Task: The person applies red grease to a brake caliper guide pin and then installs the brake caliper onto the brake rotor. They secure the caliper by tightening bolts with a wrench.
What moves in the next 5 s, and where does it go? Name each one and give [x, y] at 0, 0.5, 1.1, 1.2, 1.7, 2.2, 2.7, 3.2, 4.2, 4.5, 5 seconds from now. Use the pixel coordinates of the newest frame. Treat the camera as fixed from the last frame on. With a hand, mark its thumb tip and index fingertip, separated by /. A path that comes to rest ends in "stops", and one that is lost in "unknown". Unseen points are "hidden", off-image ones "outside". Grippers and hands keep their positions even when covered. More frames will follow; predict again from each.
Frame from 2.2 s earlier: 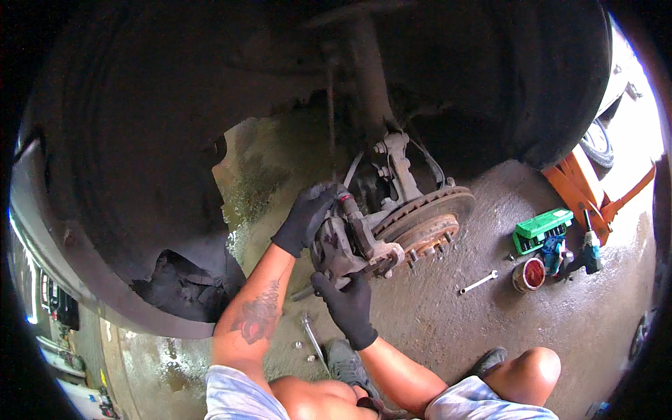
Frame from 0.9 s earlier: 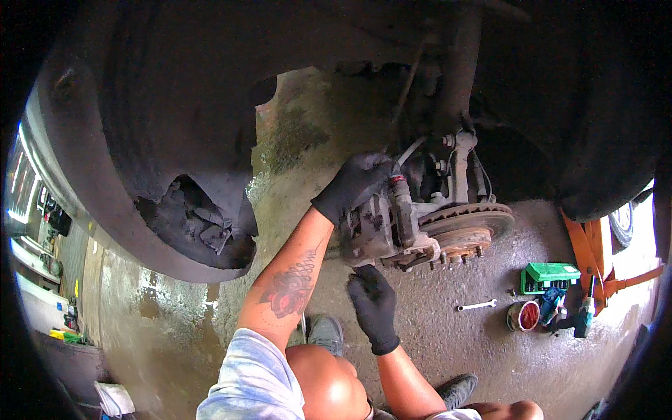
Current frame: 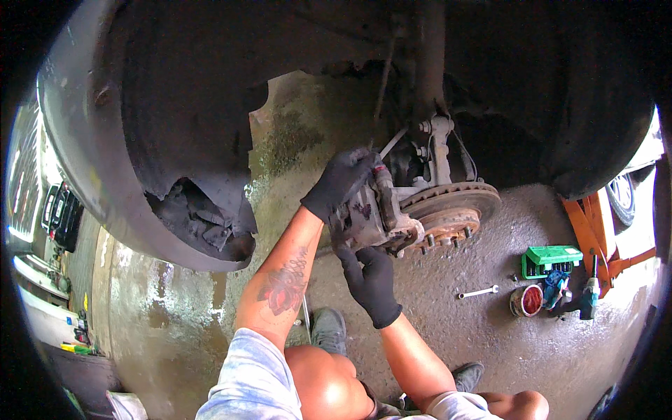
right hand: [342, 253]/[355, 266] [348, 259]/[354, 243] [339, 265]/[348, 254] [339, 268]/[349, 252] [342, 251]/[347, 257] [344, 247]/[345, 253] [341, 247]/[343, 249] [346, 252]/[349, 241] [356, 260]/[357, 256] [435, 136]/[437, 133] [432, 142]/[432, 136]

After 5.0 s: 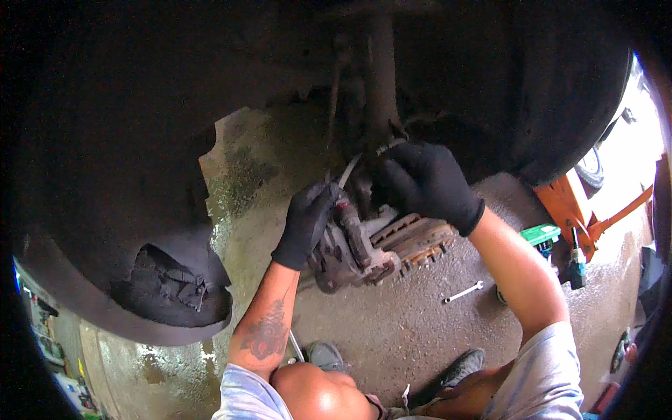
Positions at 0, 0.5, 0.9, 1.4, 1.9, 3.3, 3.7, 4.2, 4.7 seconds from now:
gray metal brake caliper: [336, 258] [329, 255] [328, 252] [360, 236] [367, 239] [366, 242] stops
left hand: [330, 190]/[340, 195] [328, 190]/[336, 193] [325, 186]/[331, 191] [345, 175]/[350, 184] [346, 176]/[351, 183] [338, 191]/[330, 170] stops
right hand: [392, 167]/[390, 159] [384, 199]/[384, 189] [376, 196]/[382, 185] [385, 182]/[388, 171] [388, 172]/[386, 160] [361, 168]/[352, 149] [354, 170]/[347, 153] stops

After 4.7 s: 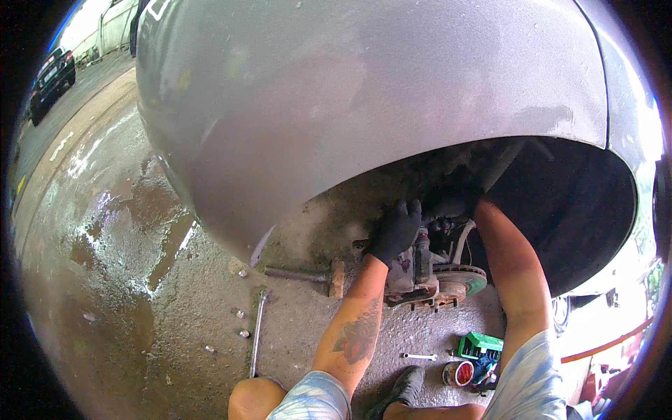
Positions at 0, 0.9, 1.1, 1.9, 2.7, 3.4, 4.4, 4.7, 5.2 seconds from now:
gray metal brake caliper: [401, 273] [404, 272] [406, 274] [406, 271] [411, 275] [413, 274] [430, 268] [432, 273] [415, 271]
left hand: [410, 218]/[412, 202] [411, 217]/[411, 199] [410, 216]/[410, 198] [412, 212]/[411, 196] [415, 215]/[411, 204] [414, 213]/[411, 198] [436, 212]/[427, 203] [441, 214]/[431, 202] [414, 208]/[411, 196]

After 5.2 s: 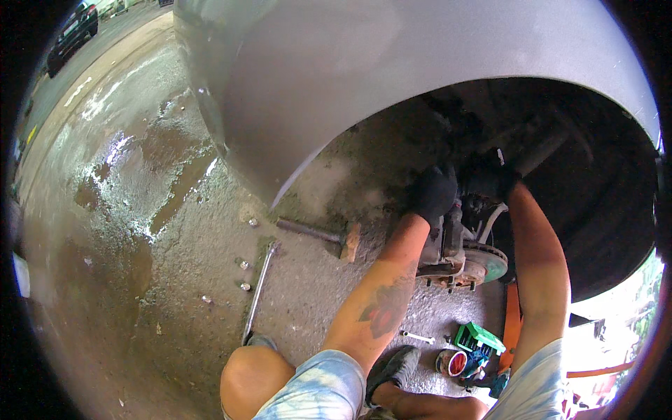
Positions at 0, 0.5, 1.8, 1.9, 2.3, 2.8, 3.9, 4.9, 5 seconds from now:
gray metal brake caliper: [433, 245] [427, 244] [413, 234] [403, 227] [401, 221] [412, 230] [421, 240] [427, 243] [419, 243]
small silver combination wrench: [417, 337] [417, 337] [413, 337] [410, 335] [398, 325] [500, 209] [482, 192] [484, 197] [468, 167]
left hand: [442, 179]/[441, 166] [440, 181]/[439, 164] [438, 164]/[433, 171] [430, 159]/[429, 176] [430, 154]/[432, 187] [433, 160]/[435, 182] [444, 179]/[444, 162] [443, 185]/[444, 166] [443, 182]/[442, 169]
right hand: [458, 188]/[460, 172] [454, 188]/[457, 172] [418, 350]/[419, 335] [417, 346]/[417, 336] [405, 337]/[410, 333] [516, 240]/[513, 229] [489, 189]/[490, 188] [481, 193]/[489, 184] [460, 180]/[467, 170]

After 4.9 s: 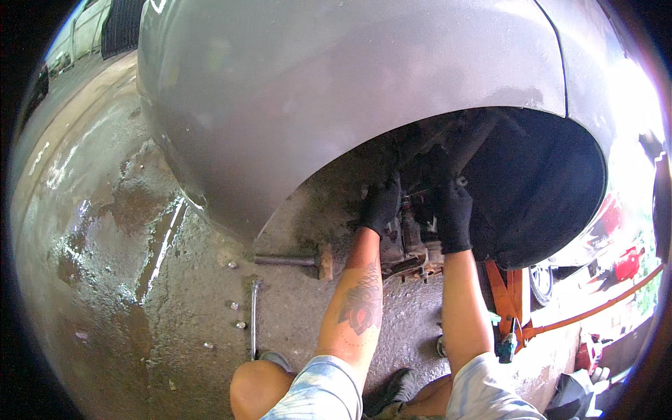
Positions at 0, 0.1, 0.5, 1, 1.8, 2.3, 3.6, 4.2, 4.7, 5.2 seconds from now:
gray metal brake caliper: [392, 245] [385, 246] [386, 245] [359, 254] [386, 249] [388, 244] stops
small silver combination wrench: [430, 191] [409, 170] [425, 187] [378, 165] [408, 169] [431, 191] [428, 191] [419, 171] [427, 192] [426, 194]
left hand: [392, 190]/[390, 172] [392, 187]/[389, 175] [395, 185]/[391, 181] [375, 186]/[375, 185] [397, 193]/[389, 182] [392, 174]/[390, 181] [387, 192]/[388, 173] [392, 183]/[391, 184] [391, 189]/[392, 172] [387, 194]/[390, 171]
right hand: [426, 188]/[433, 178] [404, 183]/[409, 173] [430, 187]/[432, 180] [378, 179]/[381, 177] [400, 179]/[403, 173] [429, 192]/[433, 179] [430, 200]/[437, 176] [404, 185]/[411, 170] [429, 195]/[435, 184] [428, 207]/[435, 188]

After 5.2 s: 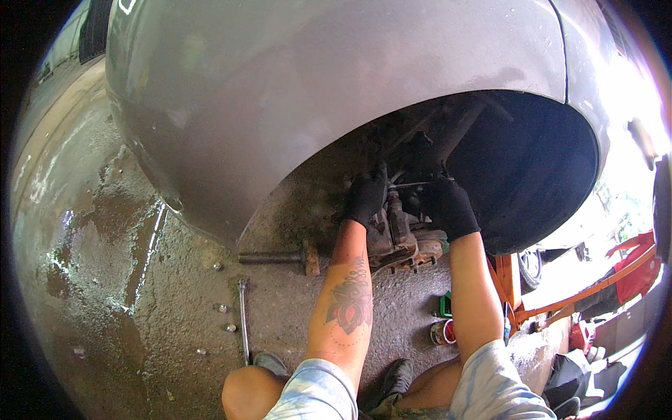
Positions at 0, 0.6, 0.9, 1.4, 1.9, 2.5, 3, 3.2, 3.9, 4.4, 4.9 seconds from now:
small silver combination wrench: [418, 184] [406, 154] [419, 183] [426, 158] [422, 182] [427, 162] [381, 164] [410, 161] [411, 169] [424, 174] [423, 180]
left hand: [377, 185]/[379, 161] [388, 175]/[386, 163] [384, 178]/[381, 161] [390, 171]/[386, 169] [381, 180]/[381, 163] [388, 173]/[384, 160] [389, 177]/[387, 175] [393, 174]/[390, 171] [388, 176]/[386, 161] [389, 175]/[384, 164] [394, 174]/[384, 170]
right hand: [420, 197]/[426, 178] [396, 172]/[401, 162] [421, 187]/[426, 177] [407, 171]/[412, 162] [427, 186]/[427, 179] [408, 171]/[411, 163] [384, 174]/[386, 167] [397, 173]/[399, 166] [411, 169]/[411, 162] [415, 180]/[418, 167] [421, 185]/[425, 179]

